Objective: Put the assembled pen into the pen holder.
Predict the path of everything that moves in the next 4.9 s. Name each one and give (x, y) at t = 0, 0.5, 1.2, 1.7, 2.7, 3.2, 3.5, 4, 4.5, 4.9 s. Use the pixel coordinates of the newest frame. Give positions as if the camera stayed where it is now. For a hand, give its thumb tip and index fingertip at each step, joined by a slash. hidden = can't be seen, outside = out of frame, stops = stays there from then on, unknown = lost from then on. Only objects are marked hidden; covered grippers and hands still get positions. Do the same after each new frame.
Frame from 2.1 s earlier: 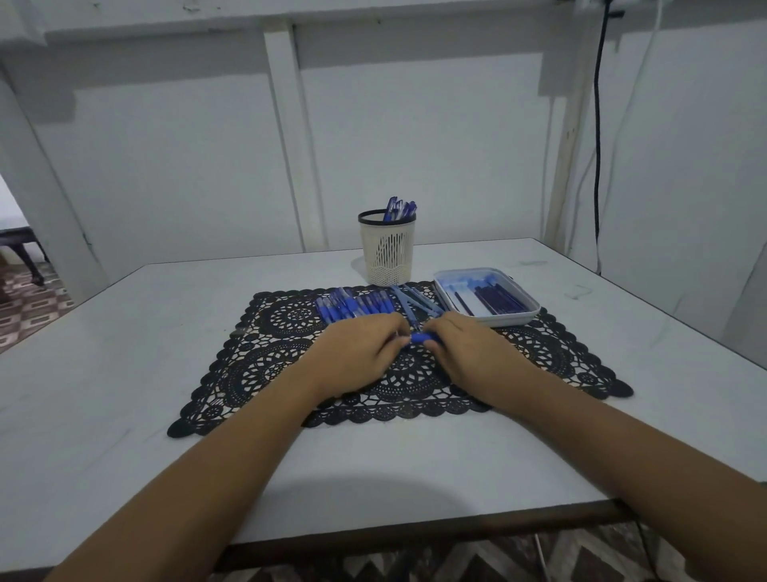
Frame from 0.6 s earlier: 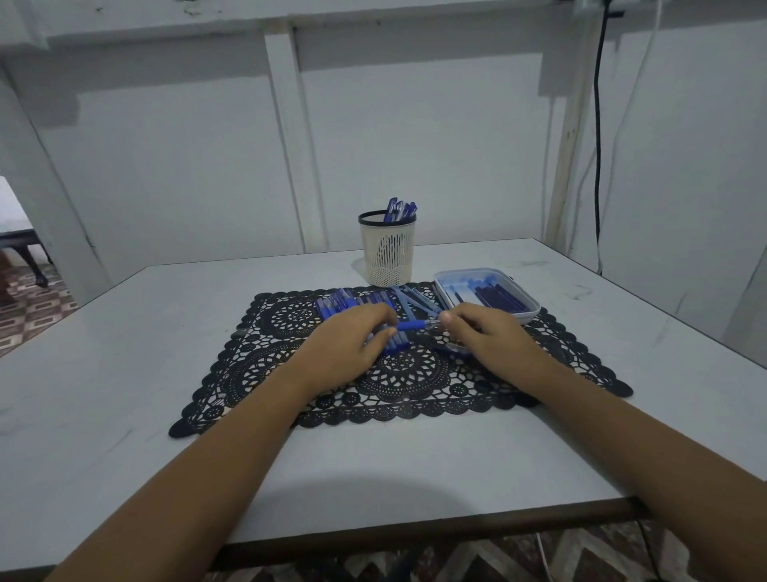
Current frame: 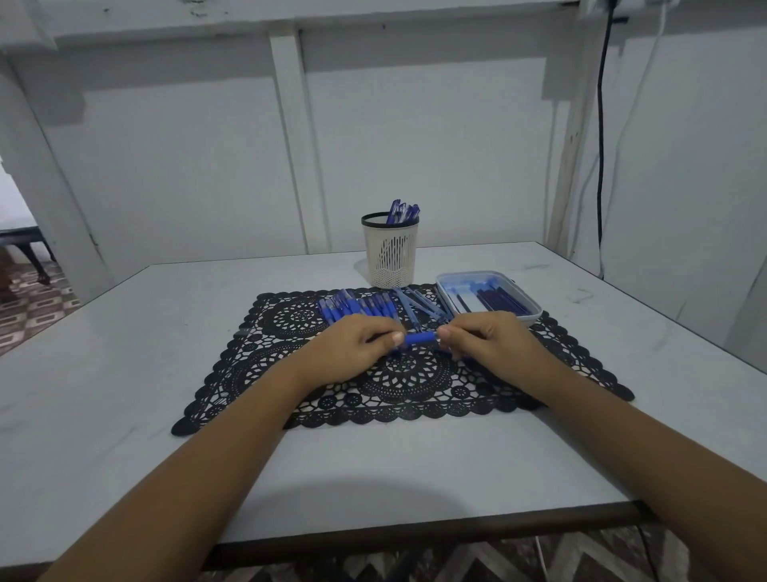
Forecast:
blue pen with rubber grip: (409, 340) (418, 331) (419, 339) (427, 321) (408, 332) (409, 335) (408, 335) (387, 323) stops
left hand: (402, 334)/(408, 348) (430, 336)/(417, 329) (419, 332)/(422, 357) (425, 323)/(413, 320) (417, 332)/(417, 324) (418, 337)/(417, 329) (416, 336)/(416, 331) (393, 323)/(395, 319) (394, 328)/(395, 321) (396, 329)/(395, 321)
right hand: (436, 326)/(442, 348) (439, 304)/(448, 346) (430, 322)/(441, 350) (437, 301)/(456, 334) (428, 327)/(427, 319) (431, 320)/(428, 325) (429, 318)/(427, 327) (448, 338)/(446, 337) (448, 340)/(443, 338) (444, 343)/(437, 341)

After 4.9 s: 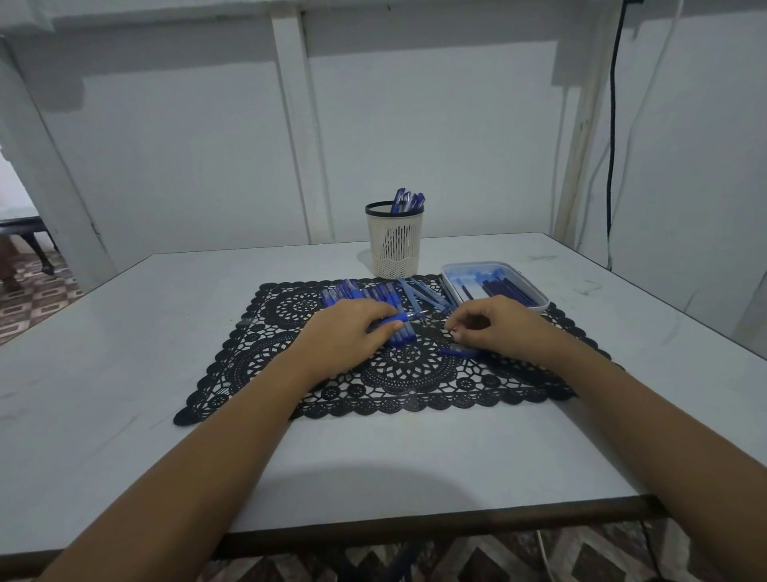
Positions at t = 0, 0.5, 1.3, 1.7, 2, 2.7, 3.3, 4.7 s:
blue pen with rubber grip: (394, 319) (404, 322) (374, 306) stops
left hand: (400, 319)/(400, 311) (413, 322)/(414, 316) (379, 306)/(377, 299) (379, 304)/(378, 299) (379, 302)/(377, 302) (381, 302)/(380, 301) (380, 305)/(378, 303) (379, 300)/(385, 286)
right hand: (450, 334)/(442, 332) (433, 314)/(429, 315) (471, 272)/(469, 275) (429, 306)/(433, 299) (433, 280)/(398, 283) (425, 287)/(397, 294) (443, 287)/(417, 292) (454, 300)/(442, 294)

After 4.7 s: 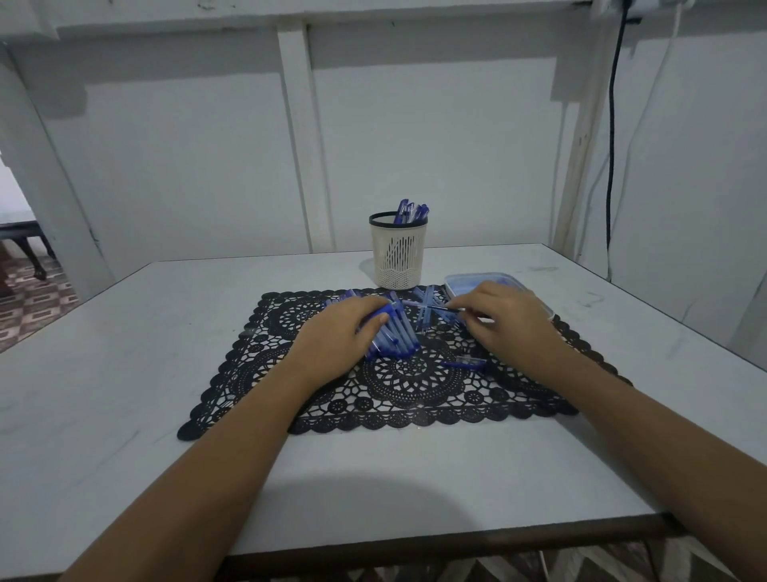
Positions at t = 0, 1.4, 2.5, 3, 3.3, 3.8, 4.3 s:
blue pen with rubber grip: (379, 312) (407, 334) (406, 333) (408, 335) (406, 335) (406, 333) (413, 336)
thin ink refill: (436, 308) (427, 327) hidden hidden hidden hidden hidden
left hand: (386, 311)/(391, 297) (413, 333)/(421, 318) (414, 334)/(422, 318) (413, 336)/(421, 320) (413, 336)/(421, 321) (414, 334)/(422, 320) (422, 337)/(430, 325)
right hand: (461, 312)/(448, 305) (448, 331)/(431, 324) (474, 299)/(456, 294) (458, 343)/(449, 339) (450, 318)/(445, 314) (447, 323)/(442, 321) (443, 330)/(443, 323)

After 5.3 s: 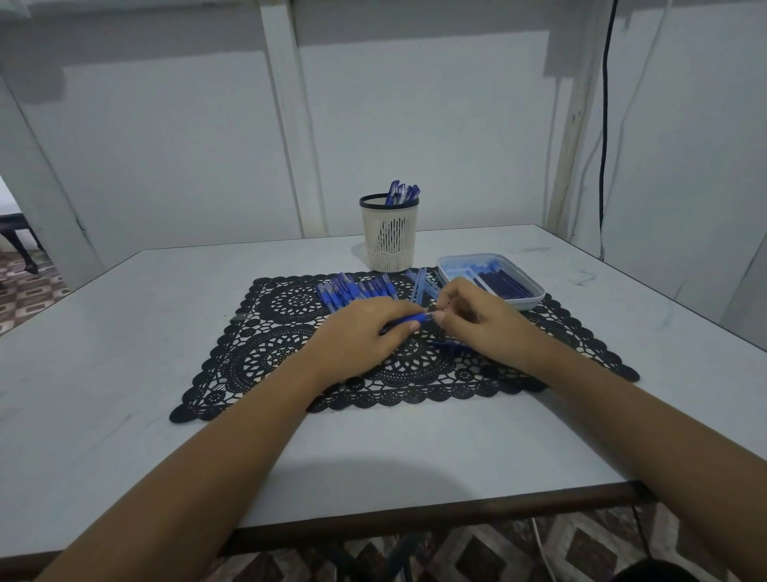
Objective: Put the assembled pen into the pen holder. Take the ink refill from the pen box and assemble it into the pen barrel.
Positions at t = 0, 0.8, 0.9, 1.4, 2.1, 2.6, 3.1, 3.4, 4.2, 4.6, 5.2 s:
blue pen with rubber grip: (410, 319) (410, 318) (405, 318) (399, 317) (400, 318) (405, 319) (411, 320) (413, 321) (342, 143) (393, 193) hidden
blue and clear pen cap: (453, 344) (453, 344) (453, 344) (458, 341) (462, 312) (449, 312) (439, 318) (437, 319) (333, 103) hidden hidden
left hand: (417, 322)/(427, 309) (417, 317)/(423, 304) (412, 317)/(419, 303) (405, 317)/(410, 304) (407, 318)/(414, 306) (416, 321)/(414, 309) (420, 321)/(422, 320) (416, 321)/(423, 320) (337, 122)/(339, 121) (385, 194)/(382, 205) (327, 269)/(324, 273)
right hand: (433, 310)/(436, 316) (433, 311)/(433, 316) (437, 319)/(439, 314) (449, 345)/(452, 342) (447, 319)/(445, 318) (437, 318)/(432, 314) (427, 325)/(420, 316) (424, 328)/(419, 318) (424, 333)/(420, 308) stops

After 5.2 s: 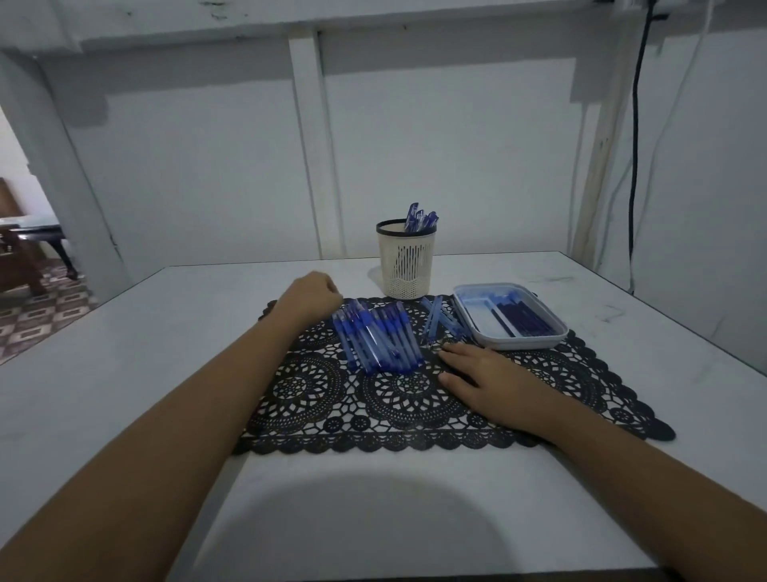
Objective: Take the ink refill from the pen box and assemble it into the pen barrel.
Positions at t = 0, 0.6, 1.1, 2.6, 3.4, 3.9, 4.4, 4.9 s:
blue pen with rubber grip: (344, 340) (328, 347) (352, 316) (395, 342) (422, 350) (422, 352) stops
left hand: (339, 296)/(336, 299) (341, 342)/(326, 339) (356, 325)/(361, 307) (399, 347)/(385, 358) (424, 350)/(420, 365) (425, 348)/(421, 376) (424, 355)/(422, 367) (423, 359)/(420, 369)
right hand: (433, 371)/(430, 343) (436, 371)/(431, 344) (449, 347)/(442, 310) (465, 360)/(451, 347) (443, 346)/(446, 361) (439, 353)/(441, 353) (444, 343)/(446, 360) (443, 357)/(444, 356)

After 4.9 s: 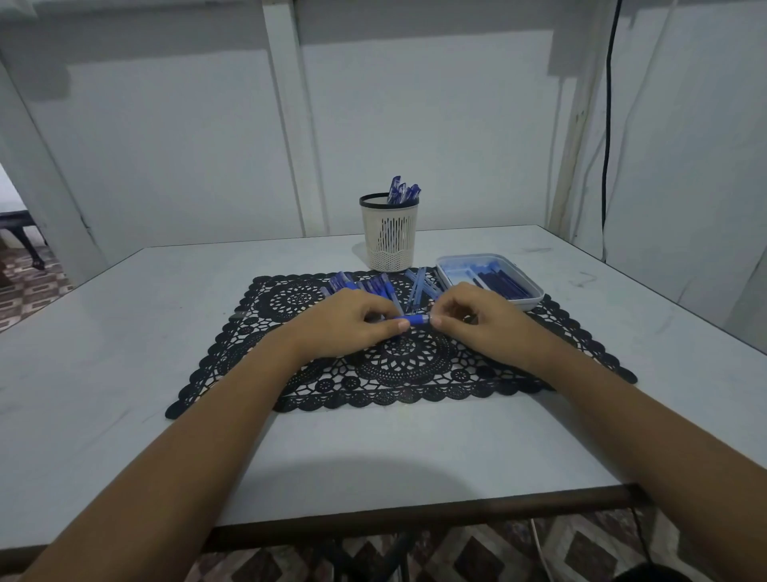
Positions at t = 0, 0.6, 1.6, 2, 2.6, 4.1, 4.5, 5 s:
blue pen with rubber grip: (407, 320) (404, 312) (400, 321) (400, 318) (394, 313) (387, 314) (351, 294) (363, 304)
left hand: (409, 321)/(406, 330) (407, 312)/(406, 326) (402, 320)/(397, 328) (403, 319)/(408, 319) (414, 312)/(416, 310) (411, 311)/(408, 312) (356, 294)/(354, 302) (372, 300)/(375, 294)
right hand: (428, 319)/(429, 318) (430, 315)/(430, 308) (437, 322)/(438, 322) (438, 312)/(431, 315) (432, 313)/(429, 305) (423, 311)/(420, 317) (501, 261)/(499, 268) (443, 281)/(441, 279)

